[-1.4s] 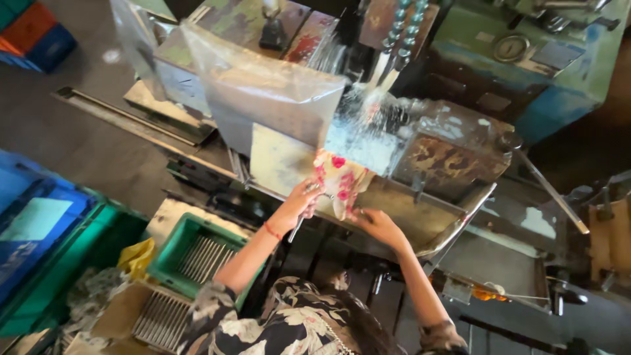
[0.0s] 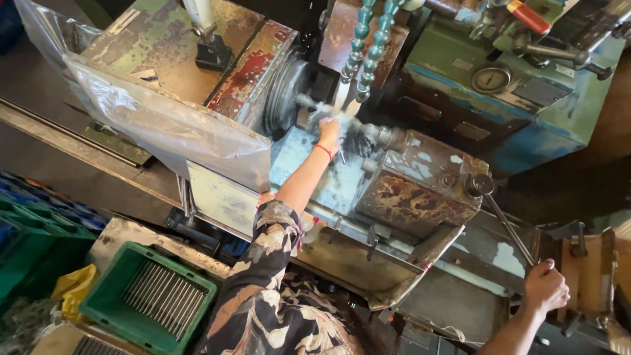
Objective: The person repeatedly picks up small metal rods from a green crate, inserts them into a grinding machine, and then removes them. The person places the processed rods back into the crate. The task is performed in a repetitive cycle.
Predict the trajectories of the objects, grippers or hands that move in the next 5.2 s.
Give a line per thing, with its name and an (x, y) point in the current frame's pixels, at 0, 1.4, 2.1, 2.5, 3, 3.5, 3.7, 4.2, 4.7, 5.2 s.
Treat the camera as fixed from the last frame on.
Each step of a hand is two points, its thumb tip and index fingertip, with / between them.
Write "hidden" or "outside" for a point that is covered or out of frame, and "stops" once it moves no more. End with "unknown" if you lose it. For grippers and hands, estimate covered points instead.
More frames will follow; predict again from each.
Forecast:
small steel rod: hidden (357, 118) (331, 120) (328, 118) (318, 117) (286, 195) (235, 228) (133, 329) outside outside
small steel rod: (340, 151) (351, 122) (340, 120) (341, 119) (338, 120) (338, 120) (338, 120) hidden hidden hidden
metal ring clamp with screw: hidden (343, 102) (316, 112) (313, 112) (313, 113) (289, 187) (236, 223) (134, 328) outside outside
metal ring clamp with screw: hidden (335, 104) (321, 108) (320, 108) (317, 110) (317, 110) (317, 110) hidden hidden hidden
long steel tailstock lever: (510, 229) (511, 227) (512, 228) (506, 232) (515, 244) (509, 252) stops
left hand: (342, 111)/(336, 108) (364, 105)/(349, 93) (341, 103)/(322, 98) (339, 100)/(320, 94) (337, 102)/(321, 97) (309, 194)/(300, 202) (254, 227)/(247, 233) (152, 319)/(145, 334) (97, 350)/outside outside
right hand: (553, 256)/(544, 270) (565, 253)/(550, 266) (568, 252)/(548, 268) (543, 256)/(535, 274) (559, 286)/(545, 292) (418, 349)/(402, 348) outside (179, 338)/(177, 342) (117, 354)/outside outside

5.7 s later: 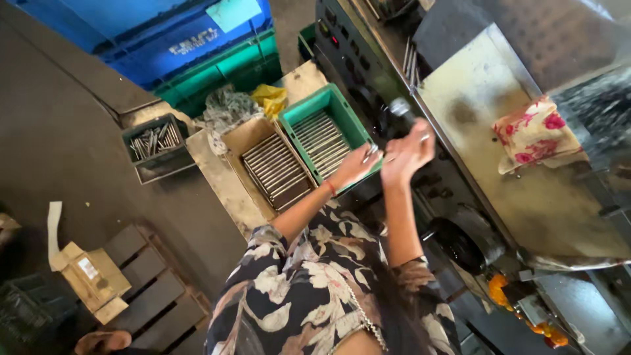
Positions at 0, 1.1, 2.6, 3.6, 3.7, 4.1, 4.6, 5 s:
small steel rod: hidden hidden (395, 209) (389, 220) (386, 221) (418, 215) (405, 228) (414, 226)
metal ring clamp with screw: (399, 107) (422, 204) (419, 192) (421, 199) (421, 202) (422, 210) (444, 208) (443, 209)
slim metal wrench: hidden (441, 237) (438, 226) (435, 224) (433, 226) (437, 241) (450, 244) (454, 249)
left hand: (378, 150)/(373, 150) (300, 203)/(303, 212) (418, 200)/(427, 190) (436, 215)/(427, 212) (436, 217)/(428, 215) (439, 231)/(432, 221) (455, 222)/(450, 218) (461, 228)/(451, 223)
right hand: (421, 128)/(416, 126) (439, 227)/(439, 222) (437, 215)/(436, 207) (432, 221)/(439, 220) (428, 222)/(439, 221) (433, 239)/(438, 230) (439, 245)/(430, 241) (451, 241)/(429, 241)

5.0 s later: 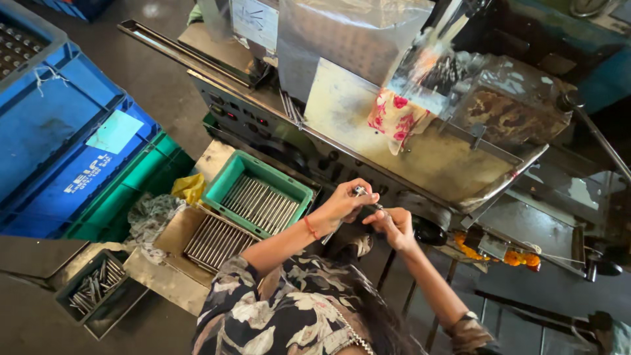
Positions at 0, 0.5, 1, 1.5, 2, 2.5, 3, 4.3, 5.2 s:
small steel rod: (343, 215) (324, 230) (313, 175) (430, 84) (446, 59) (442, 61) (441, 52) (444, 42) (446, 30)
metal ring clamp with screw: (359, 190) (344, 194) (310, 145) (455, 33) hidden hidden hidden (449, 8) (443, 5)
slim metal wrench: (386, 217) (373, 220) (426, 208) hidden hidden hidden hidden hidden hidden
long steel tailstock lever: (603, 145) (603, 145) (603, 145) (616, 110) (607, 122) (605, 124) (600, 127) (608, 125) (599, 136)
left hand: (376, 196)/(368, 197) (341, 193)/(340, 194) (307, 136)/(307, 152) (466, 31)/(461, 35) (472, 2)/(461, 5) (466, 5)/(462, 6) (464, 4)/outside outside outside
right hand: (380, 212)/(367, 223) (365, 219)/(373, 227) (433, 184)/(432, 193) outside outside outside outside outside outside

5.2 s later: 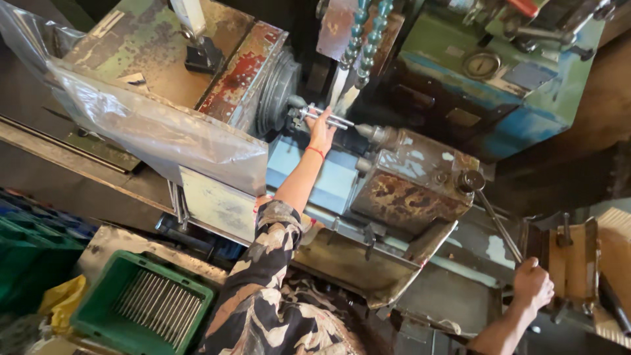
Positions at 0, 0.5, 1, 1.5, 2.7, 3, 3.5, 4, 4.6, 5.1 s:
small steel rod: (328, 121) (329, 124) (319, 141) (213, 271) outside outside outside outside hidden hidden
metal ring clamp with screw: (314, 109) (312, 111) (299, 127) (282, 148) hidden hidden hidden hidden hidden hidden
metal ring clamp with screw: (305, 113) (306, 116) (318, 133) (218, 275) outside outside outside outside outside outside
left hand: (332, 100)/(314, 95) (332, 102)/(316, 99) (338, 140)/(326, 147) (229, 277)/(212, 268) outside outside outside outside outside outside
right hand: (536, 251)/(530, 269) (531, 258)/(535, 261) (412, 328)/(404, 330) (386, 348)/(378, 350) outside outside outside outside outside outside

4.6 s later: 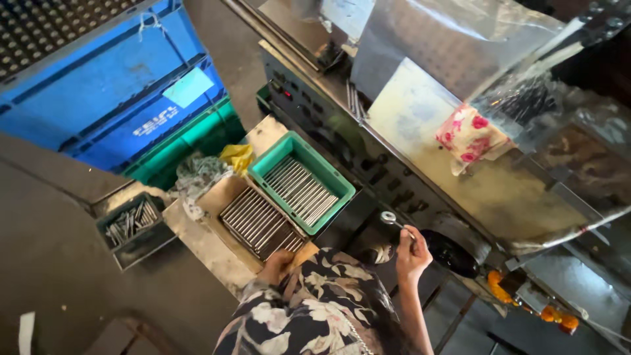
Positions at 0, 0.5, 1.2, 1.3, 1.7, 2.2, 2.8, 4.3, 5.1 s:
small steel rod: hidden hidden hidden hidden hidden hidden (354, 196) (413, 215) (412, 234)
metal ring clamp with screw: (388, 217) (384, 233) (383, 242) (384, 244) (386, 236) (393, 242) (391, 215) (416, 210) (438, 206)
slim metal wrench: (413, 242) (407, 255) (406, 266) (406, 267) (408, 261) (414, 266) (415, 238) (436, 237) (458, 244)
left hand: (295, 241)/(299, 243) (299, 247)/(301, 241) (307, 238)/(300, 244) (302, 240)/(296, 250) (305, 246)/(300, 244) (301, 251)/(304, 244) (360, 201)/(358, 208) (435, 223)/(427, 217) (454, 217)/(447, 215)
right hand: (405, 232)/(407, 228) (400, 247)/(402, 242) (398, 257)/(400, 251) (399, 259)/(402, 253) (402, 253)/(403, 247) (407, 257)/(409, 252) (409, 231)/(410, 226) (431, 232)/(437, 228) (448, 241)/(442, 244)

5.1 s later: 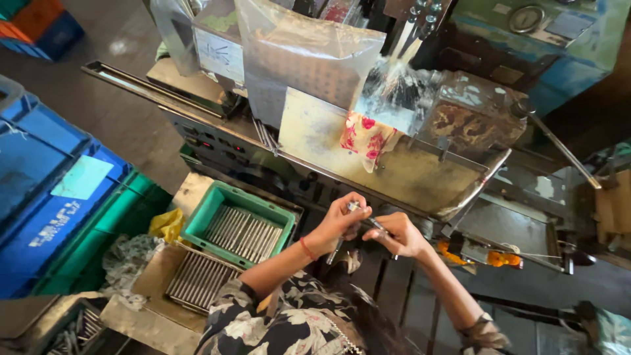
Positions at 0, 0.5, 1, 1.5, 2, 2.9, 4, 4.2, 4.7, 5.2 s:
small steel rod: hidden hidden hidden (418, 37) (419, 55) (411, 43) (410, 64) (377, 96) (287, 174) (264, 208)
small steel rod: (339, 240) (369, 185) (412, 95) (403, 79) (403, 87) (404, 56) (401, 59) (401, 59) (401, 59) hidden
metal ring clamp with screw: hidden hidden hidden (403, 30) (405, 44) (398, 32) (414, 53) (379, 90) (287, 172) (264, 207)
metal ring clamp with screw: (353, 206) (388, 160) (430, 58) hidden hidden (403, 27) (394, 39) (394, 39) hidden hidden
slim metal wrench: (382, 233) (406, 186) hidden hidden hidden hidden hidden hidden hidden hidden
long steel tailstock lever: (565, 151) (565, 151) (565, 151) (558, 128) (561, 124) (563, 115) (571, 125) (571, 125) hidden hidden
left hand: (367, 211)/(362, 211) (405, 160)/(398, 162) (437, 50)/(430, 55) (424, 30)/(418, 31) (421, 33)/(419, 38) (419, 26)/(402, 25) (424, 64)/(416, 71) (392, 95)/(389, 102) (301, 167)/(293, 178) (278, 195)/(270, 211)
right hand: (372, 234)/(370, 238) (401, 189)/(400, 200) (579, 112)/(582, 113) (598, 124)/(592, 146) (605, 125)/(596, 140) (606, 122)/(598, 135) (484, 205)/(474, 212) (486, 216)/(476, 222) (338, 180)/(334, 186) (290, 192)/(289, 204)

